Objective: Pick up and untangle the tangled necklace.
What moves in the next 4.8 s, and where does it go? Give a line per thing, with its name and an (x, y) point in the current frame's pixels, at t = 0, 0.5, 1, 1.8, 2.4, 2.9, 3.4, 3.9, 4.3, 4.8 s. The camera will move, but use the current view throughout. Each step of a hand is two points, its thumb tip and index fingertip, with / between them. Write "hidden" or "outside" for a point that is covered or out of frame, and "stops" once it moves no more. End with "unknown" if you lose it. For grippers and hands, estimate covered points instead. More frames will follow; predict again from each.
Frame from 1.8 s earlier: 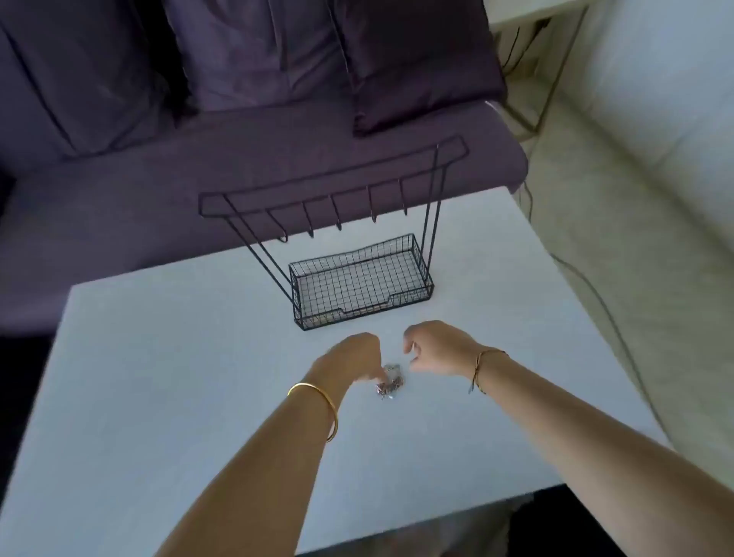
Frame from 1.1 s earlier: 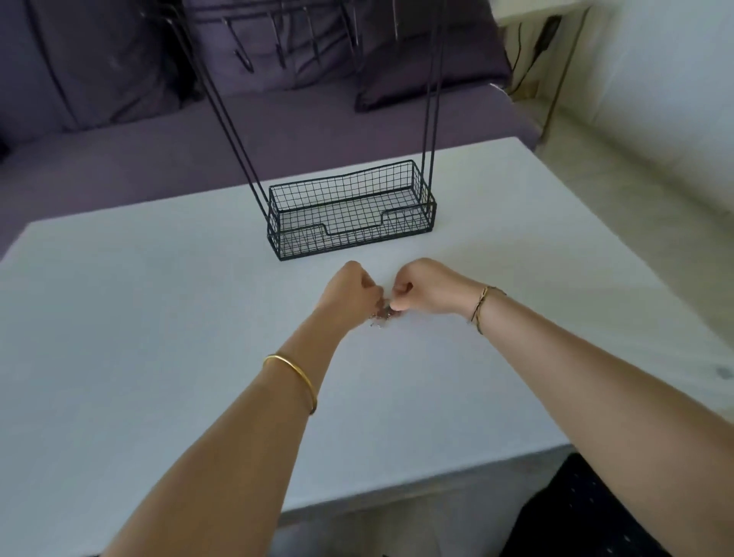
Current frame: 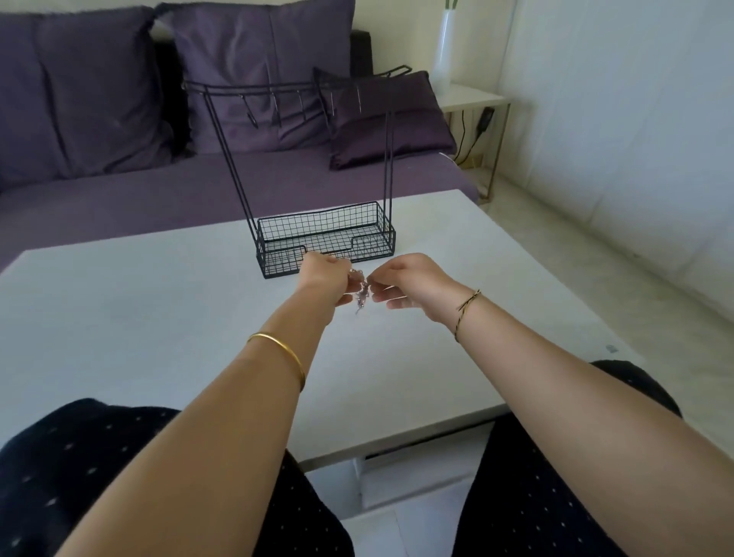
tangled silver necklace: (362, 288) (364, 308) (366, 313) (364, 313) (372, 301) (377, 301) (386, 290) (375, 276) (388, 280) (373, 288)
left hand: (341, 265)/(354, 271) (343, 291)/(354, 298) (362, 307)/(348, 291) (341, 313)/(353, 300) (372, 290)/(372, 286) (371, 287)/(373, 284) (377, 274)/(381, 272) (369, 265)/(370, 262) (379, 257)/(384, 263) (368, 275)/(369, 275)
right hand: (375, 277)/(370, 285) (365, 282)/(361, 287) (377, 291)/(369, 283) (380, 296)/(379, 290) (378, 275)/(378, 275) (383, 287)/(375, 284) (387, 283)/(386, 276) (377, 261)/(375, 252) (389, 268)/(381, 258) (379, 281)/(375, 276)

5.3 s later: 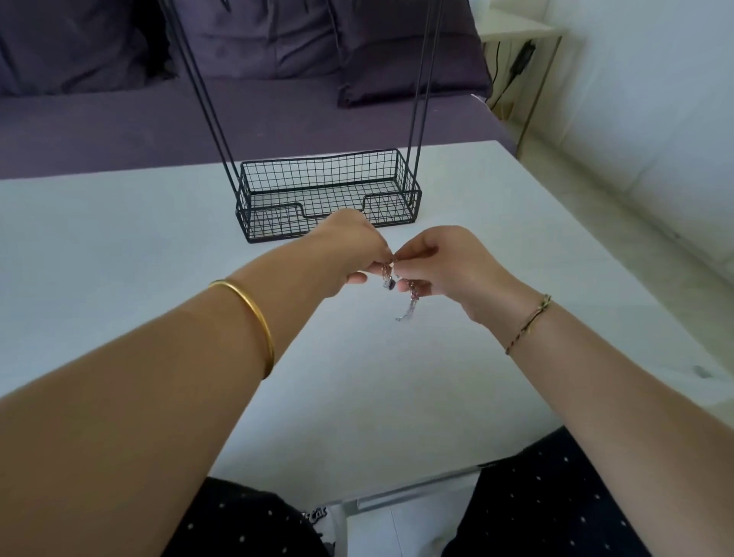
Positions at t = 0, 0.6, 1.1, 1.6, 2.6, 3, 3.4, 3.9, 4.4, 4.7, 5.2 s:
tangled silver necklace: (399, 285) (396, 287) (387, 286) (380, 285) (378, 293) (376, 294) (383, 288) (386, 269) (384, 264) (386, 275) (385, 280)
left hand: (385, 255)/(389, 252) (384, 280)/(395, 278) (372, 277)/(371, 269) (370, 286)/(378, 280) (378, 271)/(372, 261) (375, 272)/(371, 258) (383, 278)/(377, 260) (378, 247)/(379, 237) (373, 251)/(377, 249) (373, 241)/(380, 240) (368, 240)/(378, 251)
right hand: (399, 271)/(395, 270) (402, 276)/(404, 271) (394, 275)/(397, 275) (402, 261)/(401, 263) (388, 270)/(386, 271) (388, 275)/(389, 279) (402, 260)/(400, 266) (400, 251)/(398, 256) (409, 248)/(405, 252) (396, 268)/(395, 269) (405, 257)/(405, 259)

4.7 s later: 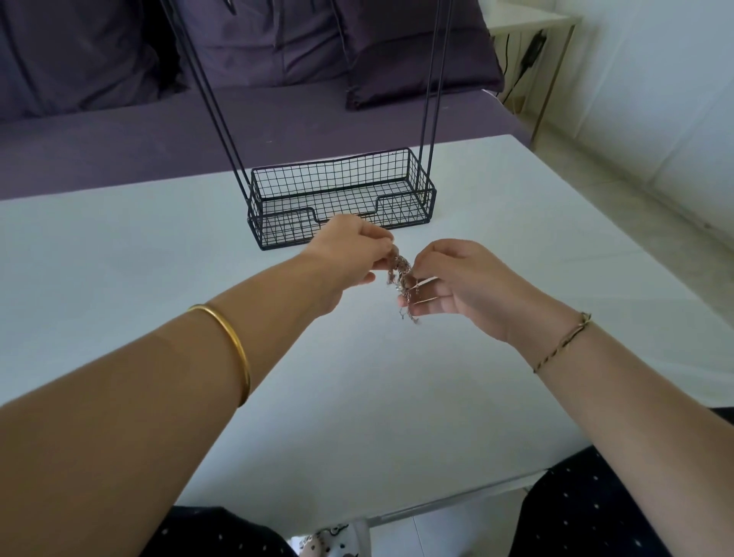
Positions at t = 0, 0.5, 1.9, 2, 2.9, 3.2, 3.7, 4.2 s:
tangled silver necklace: (403, 279) (402, 285) (395, 279) (393, 279) (393, 273) (395, 277) (390, 279) (398, 263)
left hand: (388, 245)/(395, 243) (383, 244)/(394, 255) (378, 261)/(367, 266) (368, 261)/(368, 258) (380, 234)/(389, 248) (362, 253)/(396, 252) (395, 256)/(392, 265) (404, 234)/(394, 240)
right hand: (413, 271)/(412, 273) (422, 260)/(422, 262) (419, 237)/(429, 252) (420, 238)/(430, 250) (404, 268)/(410, 269) (415, 268)/(425, 265) (412, 267)/(418, 267) (405, 280)/(407, 272)

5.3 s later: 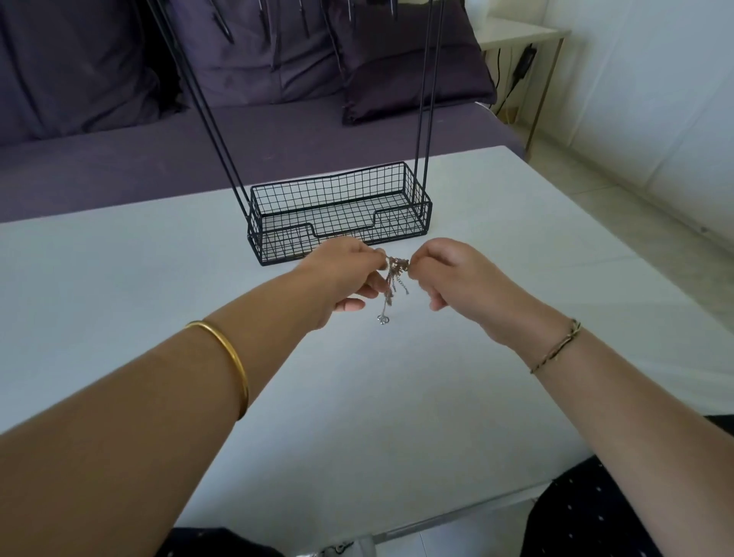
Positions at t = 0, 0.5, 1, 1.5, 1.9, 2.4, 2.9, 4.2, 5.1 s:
tangled silver necklace: (395, 277) (395, 289) (388, 296) (398, 298) (401, 288) (400, 281) (399, 271) (413, 289) (387, 292)
left hand: (384, 251)/(388, 264) (381, 273)/(378, 270) (382, 259)/(384, 256) (387, 284)/(393, 279) (401, 295)/(406, 285) (391, 293)/(394, 286) (375, 268)/(382, 263) (398, 272)/(395, 273) (389, 273)/(378, 255)
right hand: (412, 263)/(410, 271) (428, 268)/(425, 261) (392, 280)/(398, 289) (402, 274)/(402, 286) (407, 266)/(402, 276) (417, 254)/(418, 259) (428, 262)/(424, 262) (398, 259)/(401, 261) (394, 267)/(396, 274)

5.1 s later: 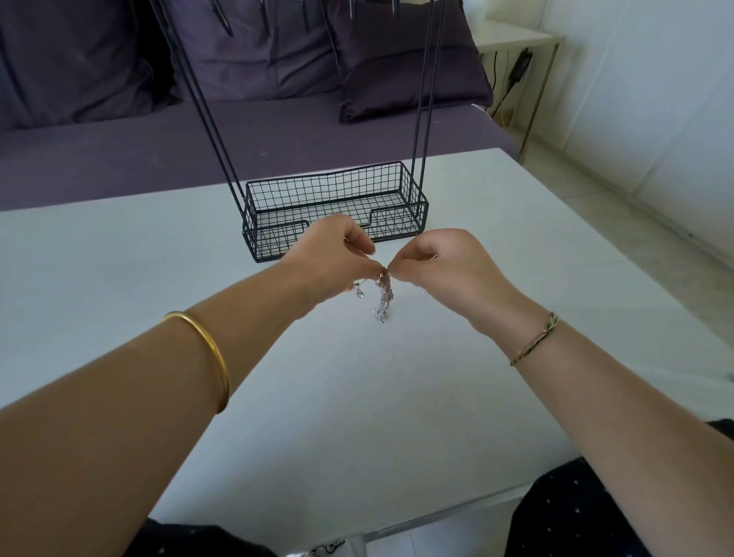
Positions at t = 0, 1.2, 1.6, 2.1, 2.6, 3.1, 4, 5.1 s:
tangled silver necklace: (383, 291) (388, 290) (391, 292) (390, 283) (394, 303) (395, 296) (388, 280) (395, 276)
left hand: (386, 272)/(375, 254) (383, 259)/(389, 266) (384, 257)/(381, 259) (377, 250)/(367, 244) (376, 268)/(388, 271) (372, 263)/(382, 260) (389, 241)/(384, 236) (369, 240)/(375, 242)
right hand: (391, 265)/(393, 273) (394, 267)/(397, 275) (395, 266)/(400, 275) (398, 265)/(404, 276) (400, 273)/(402, 271) (403, 271)/(408, 256) (403, 262)/(395, 262) (401, 248)/(401, 262)

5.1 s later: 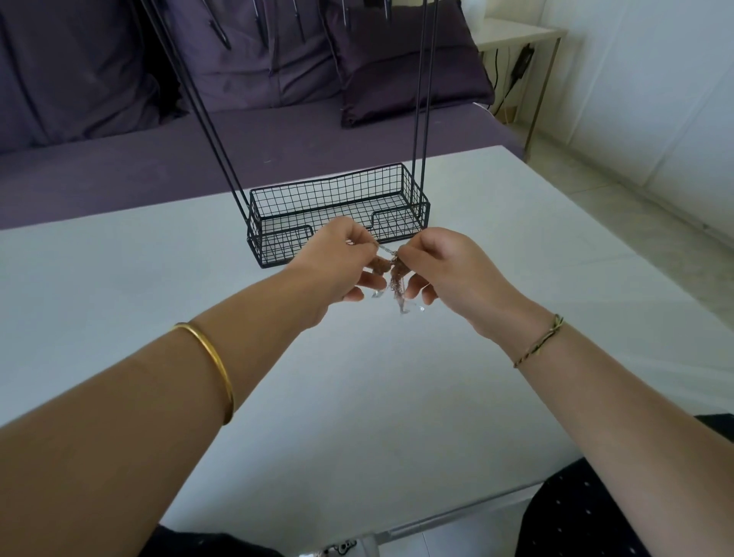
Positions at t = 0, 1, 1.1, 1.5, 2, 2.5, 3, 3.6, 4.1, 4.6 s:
tangled silver necklace: (397, 279) (387, 282) (389, 284) (385, 282) (398, 284) (394, 286) (390, 279) (405, 298) (396, 297) (397, 296)
left hand: (370, 244)/(376, 246) (373, 251)/(374, 246) (376, 252)/(376, 247) (377, 248)/(374, 242) (392, 258)/(383, 234) (391, 264)/(391, 252) (380, 249)/(382, 252) (392, 267)/(396, 260) (378, 265)/(390, 259) (393, 271)/(392, 274)
right hand: (401, 251)/(402, 265) (411, 253)/(421, 245) (413, 264)/(406, 248) (386, 268)/(385, 264) (399, 253)/(404, 258) (409, 250)/(403, 257) (409, 245)/(403, 248) (415, 247)/(404, 247) (408, 269)/(401, 245) (417, 244)/(408, 233)

